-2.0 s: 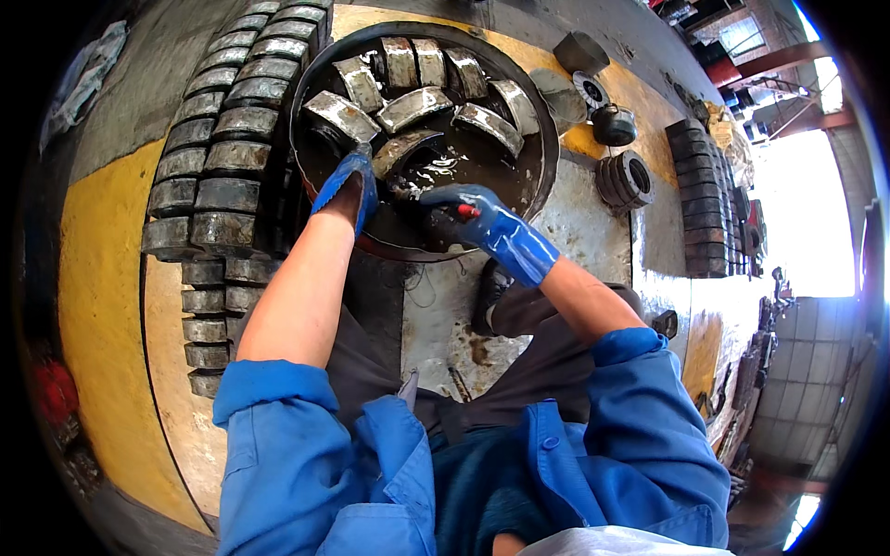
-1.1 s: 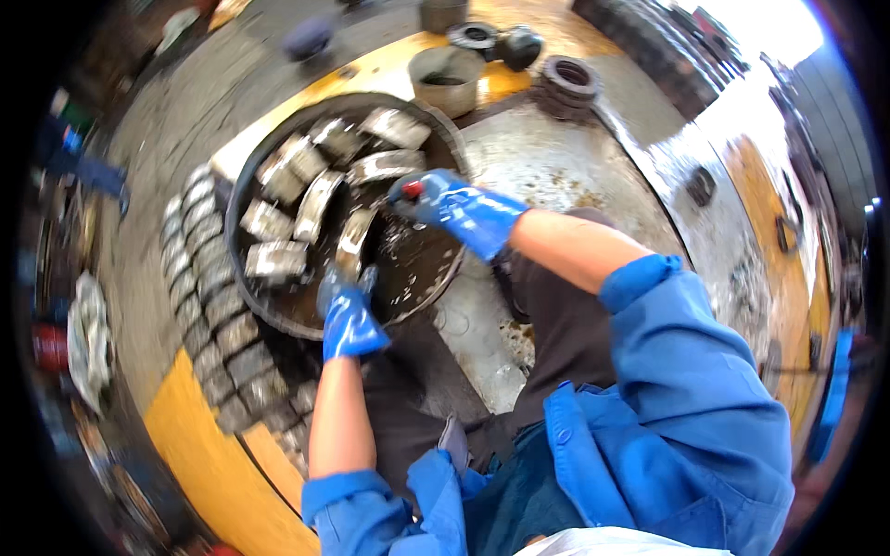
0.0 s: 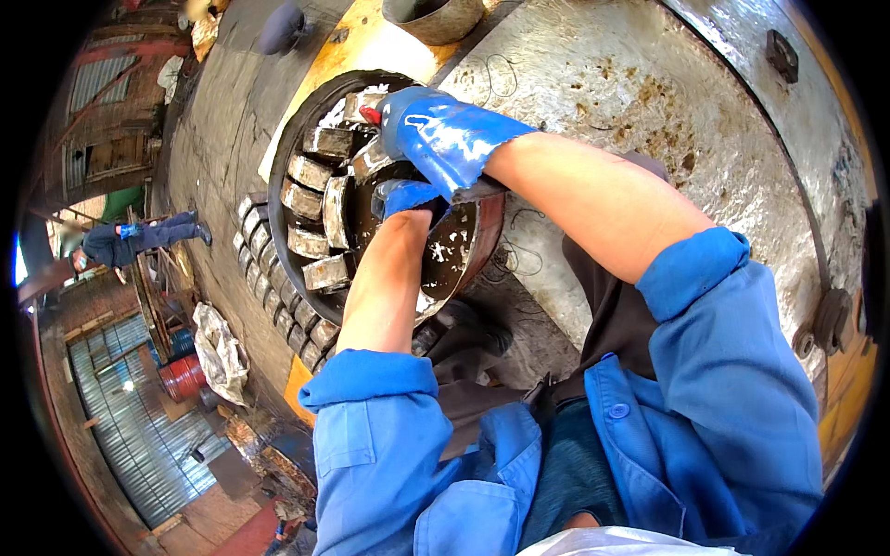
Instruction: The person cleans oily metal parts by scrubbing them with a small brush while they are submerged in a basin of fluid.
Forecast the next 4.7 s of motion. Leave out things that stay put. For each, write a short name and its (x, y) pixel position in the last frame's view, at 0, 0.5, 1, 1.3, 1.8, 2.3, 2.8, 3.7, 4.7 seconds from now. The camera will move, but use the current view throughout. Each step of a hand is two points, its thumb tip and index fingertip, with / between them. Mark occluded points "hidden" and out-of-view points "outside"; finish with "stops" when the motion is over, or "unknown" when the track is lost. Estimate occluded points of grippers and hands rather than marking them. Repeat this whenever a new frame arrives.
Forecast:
small brush with red-tipped handle: (375, 122) (373, 125) (378, 143) (383, 174) (366, 250) (411, 184) (407, 176) (365, 142) (374, 168)
curved oily metal part with holes: hidden hidden (402, 219) (395, 236) (374, 272) (392, 247) (399, 232) hidden (385, 223)
left hand: (433, 202)/(422, 192) (387, 241)/(381, 236) (380, 255)/(365, 228) (392, 271)/(369, 246) (357, 272)/(345, 262) (333, 266)/(327, 257) (410, 255)/(366, 229) (427, 222)/(411, 213) (399, 258)/(355, 232)
right hand: (396, 144)/(400, 138) (394, 158)/(392, 148) (387, 150)/(394, 152) (371, 175)/(385, 173) (367, 261)/(374, 255) (395, 184)/(416, 180) (400, 171)/(418, 166) (386, 169)/(384, 159) (374, 173)/(383, 169)

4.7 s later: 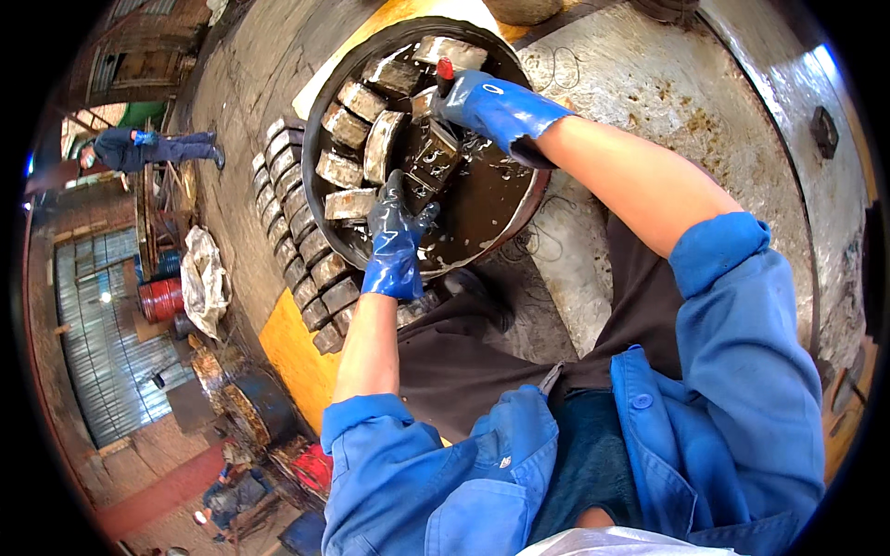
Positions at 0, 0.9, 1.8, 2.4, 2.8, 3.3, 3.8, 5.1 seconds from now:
small brush with red-tipped handle: (444, 106) (457, 138) (449, 148) (432, 159) (445, 170) (458, 165) (431, 172) (424, 216)
left hand: (434, 207)/(397, 170) (441, 200)/(395, 174) (439, 211)/(392, 187) (441, 207)/(392, 183) stops
right hand: (443, 110)/(450, 111) (454, 142)/(444, 136) (439, 150)/(436, 145) (426, 165)/(423, 157) (444, 180)/(439, 173) (461, 179)/(455, 172) (424, 184)/(411, 182) (433, 214)/(411, 214)

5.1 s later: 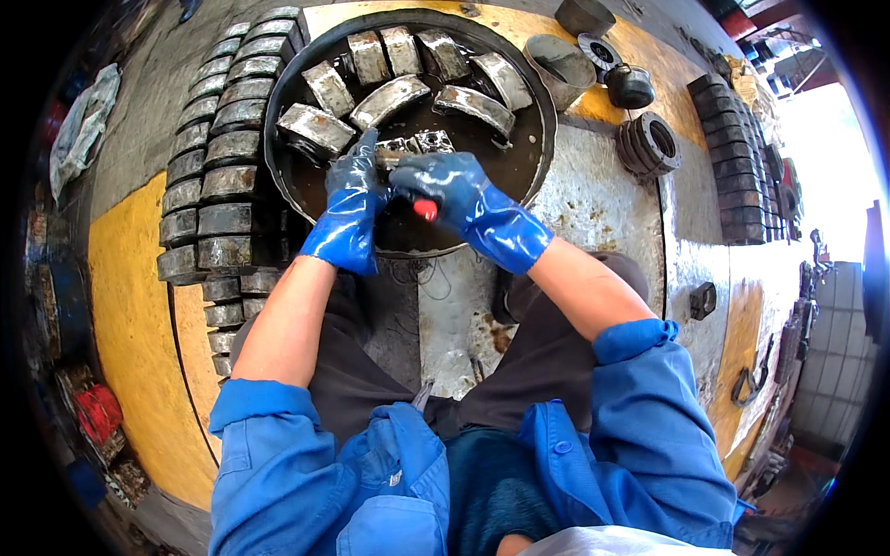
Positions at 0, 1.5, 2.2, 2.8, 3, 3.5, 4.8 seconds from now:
small brush with red-tipped handle: (407, 186) (446, 170) (461, 146) (448, 150) (447, 140) (445, 138) (462, 123)
right hand: (415, 191)/(398, 176) (442, 170)/(437, 156) (461, 143)/(458, 131) (445, 157)/(438, 148) (438, 139)/(438, 130) (430, 142)/(434, 135) (454, 122)/(461, 129)

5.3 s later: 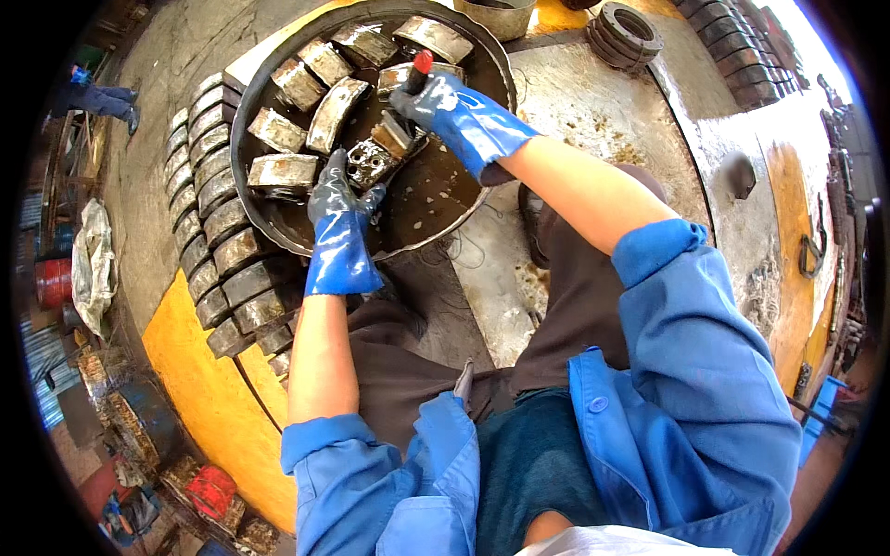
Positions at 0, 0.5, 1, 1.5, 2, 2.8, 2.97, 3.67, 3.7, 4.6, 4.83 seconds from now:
small brush with red-tipped handle: (405, 106) (399, 117) (434, 130) (413, 119) (419, 146) (381, 135) (374, 156) (365, 192) (366, 187) (427, 106) (429, 110)
curved oily metal part with holes: (380, 156) (380, 155) (386, 147) (384, 148) (380, 151) (374, 160) (369, 171) (369, 148) (370, 144) (380, 154) (385, 151)
right hand: (391, 95)/(401, 98) (385, 122)/(395, 120) (432, 138)/(437, 132) (413, 125)/(405, 115) (421, 150)/(407, 142) (385, 134)/(369, 124) (378, 163)/(363, 155) (374, 194)/(352, 188) (371, 192)/(348, 184) (418, 111)/(416, 103) (421, 114)/(420, 108)

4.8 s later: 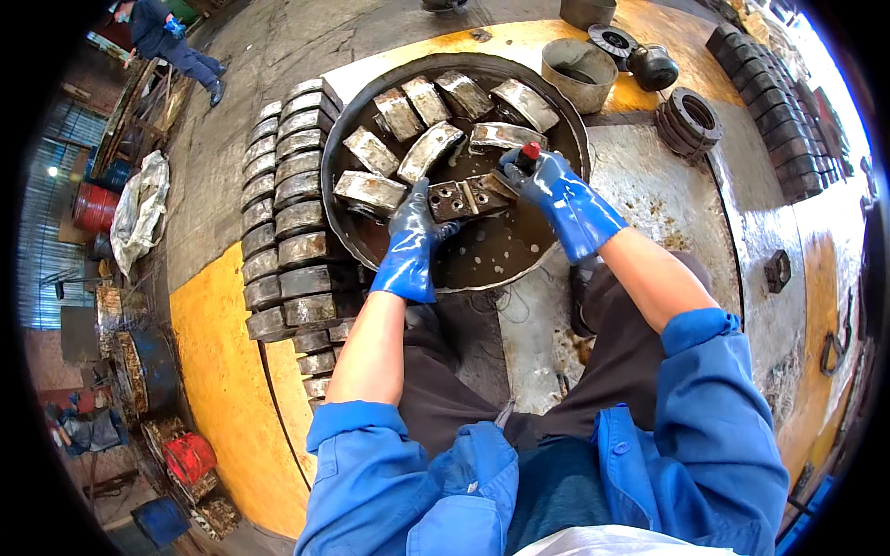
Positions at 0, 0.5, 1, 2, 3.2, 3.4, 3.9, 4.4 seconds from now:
small brush with red-tipped handle: (513, 170) (536, 163) (548, 151) (523, 155) (515, 165) (518, 163) (526, 150) (534, 118)
curved oily metal part with holes: (466, 197) (485, 192) (516, 180) (498, 176) (490, 199) (485, 204) (475, 205) (502, 193)
left hand: (456, 229)/(424, 182) (484, 208)/(457, 173) (506, 200)/(477, 153) (504, 196)/(483, 161) (481, 231)/(469, 188) (472, 236)/(460, 186) (453, 240)/(438, 200) (488, 214)/(476, 169)
right hand: (506, 172)/(506, 166) (527, 164)/(528, 162) (541, 150)/(536, 142) (515, 154)/(525, 153) (510, 159)/(517, 160) (509, 156)/(517, 156) (511, 146)/(521, 147) (522, 116)/(528, 116)

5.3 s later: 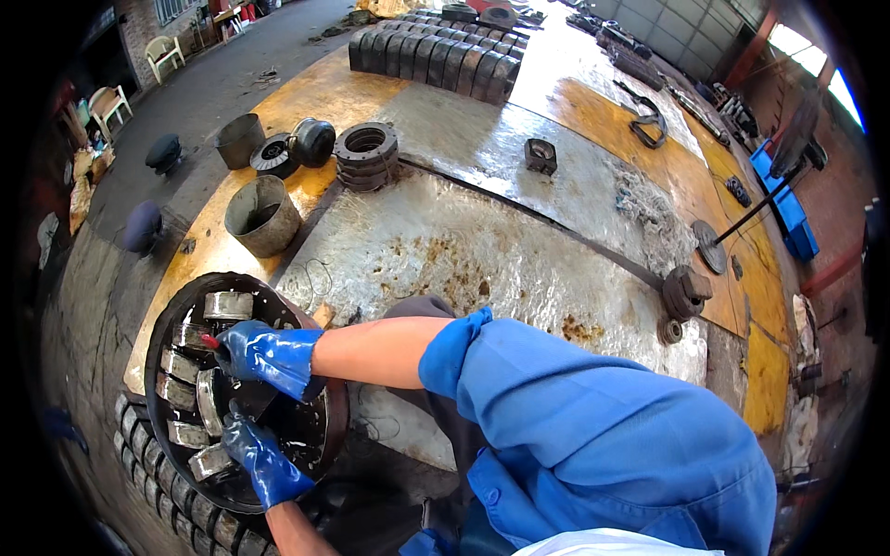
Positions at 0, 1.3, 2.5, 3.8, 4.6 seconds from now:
small brush with red-tipped handle: (222, 353) (266, 342) (275, 424) (282, 393) (283, 414)
curved oily metal part with holes: (250, 400) (264, 379) (240, 410) (247, 395) (242, 400)
left hand: (253, 430)/(230, 406) (275, 410)/(239, 385) (238, 424)/(231, 420) (250, 415)/(247, 413) (274, 432)/(248, 415)
right hand: (223, 361)/(227, 353) (257, 349)/(259, 343) (278, 427)/(270, 422) (269, 374)/(263, 379) (288, 420)/(274, 417)

